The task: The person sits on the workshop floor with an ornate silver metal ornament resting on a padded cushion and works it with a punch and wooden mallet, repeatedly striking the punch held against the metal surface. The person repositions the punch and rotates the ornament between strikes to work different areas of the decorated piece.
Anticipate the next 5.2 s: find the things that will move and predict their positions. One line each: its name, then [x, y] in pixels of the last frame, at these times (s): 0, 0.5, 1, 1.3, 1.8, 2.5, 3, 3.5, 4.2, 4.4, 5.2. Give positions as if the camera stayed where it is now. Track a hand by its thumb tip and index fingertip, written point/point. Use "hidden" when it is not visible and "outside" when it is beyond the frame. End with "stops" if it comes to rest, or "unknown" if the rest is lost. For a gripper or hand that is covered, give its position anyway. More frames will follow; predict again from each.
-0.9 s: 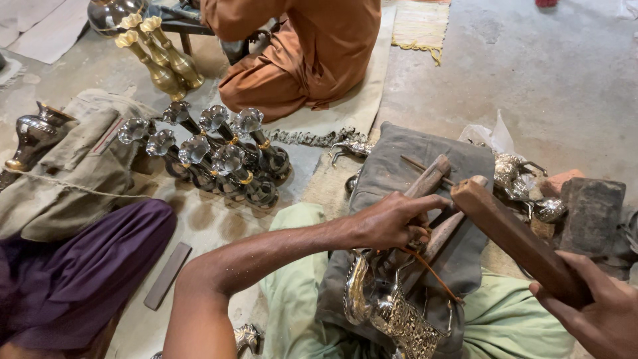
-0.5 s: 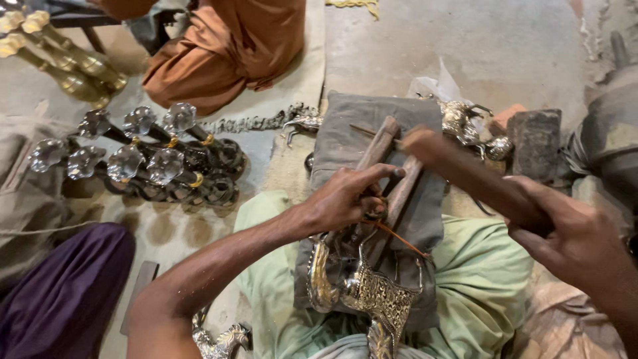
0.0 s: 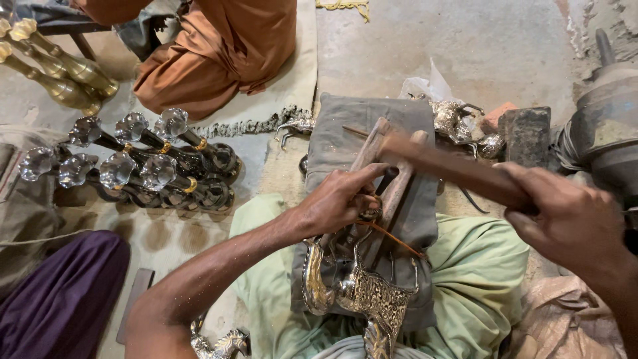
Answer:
long wooden mallet stick: [503, 187] [499, 174] [494, 169] [495, 168] [488, 164] [485, 161] [487, 159] [475, 153] [474, 144] [472, 150] [462, 144]
small dark metal punch: [384, 184] [371, 185] [368, 183] [367, 182] [361, 179] [365, 181] [361, 181] [356, 181] [352, 180] [351, 184] [345, 184]
left hand: [364, 197]/[390, 165] [368, 194]/[387, 163] [362, 193]/[381, 161] [367, 192]/[382, 157] [357, 189]/[382, 162] [355, 191]/[376, 162] [343, 192]/[367, 165] [354, 191]/[364, 158] [346, 189]/[363, 159] [343, 189]/[361, 159] [345, 194]/[352, 170]
right hand: [509, 216]/[509, 166] [509, 196]/[503, 149] [514, 194]/[504, 149] [515, 198]/[505, 149] [501, 186]/[492, 141] [502, 183]/[501, 145] [504, 182]/[497, 139] [493, 171]/[481, 134] [477, 166]/[481, 131] [488, 163]/[476, 132] [475, 160]/[475, 127]

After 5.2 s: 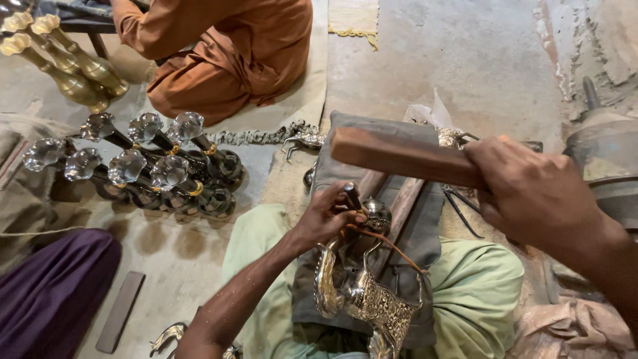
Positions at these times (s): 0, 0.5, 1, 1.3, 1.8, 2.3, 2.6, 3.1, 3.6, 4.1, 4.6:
long wooden mallet stick: [471, 170] [462, 162] [451, 157] [450, 160] [466, 153] [462, 152] [460, 150] [444, 154] [414, 163] [439, 175] [499, 207]
small dark metal punch: [355, 199] [348, 203] [345, 206] [344, 206] [342, 209] [339, 208] [335, 208] [333, 213] [332, 214] [365, 206] [399, 197]
left hand: [354, 209]/[364, 187] [356, 209]/[359, 187] [357, 213]/[355, 189] [352, 209]/[357, 186] [360, 212]/[354, 185] [354, 209]/[349, 185] [355, 213]/[345, 189] [353, 213]/[345, 191] [350, 213]/[340, 195] [349, 205]/[345, 181] [384, 212]/[402, 183]
right hand: [482, 186]/[483, 155] [472, 175]/[469, 146] [463, 170]/[464, 157] [450, 164]/[452, 148] [443, 160]/[447, 142] [438, 162]/[442, 140] [433, 157]/[435, 134] [428, 161]/[417, 138] [419, 157]/[415, 139] [453, 176]/[449, 161] [488, 220]/[497, 186]

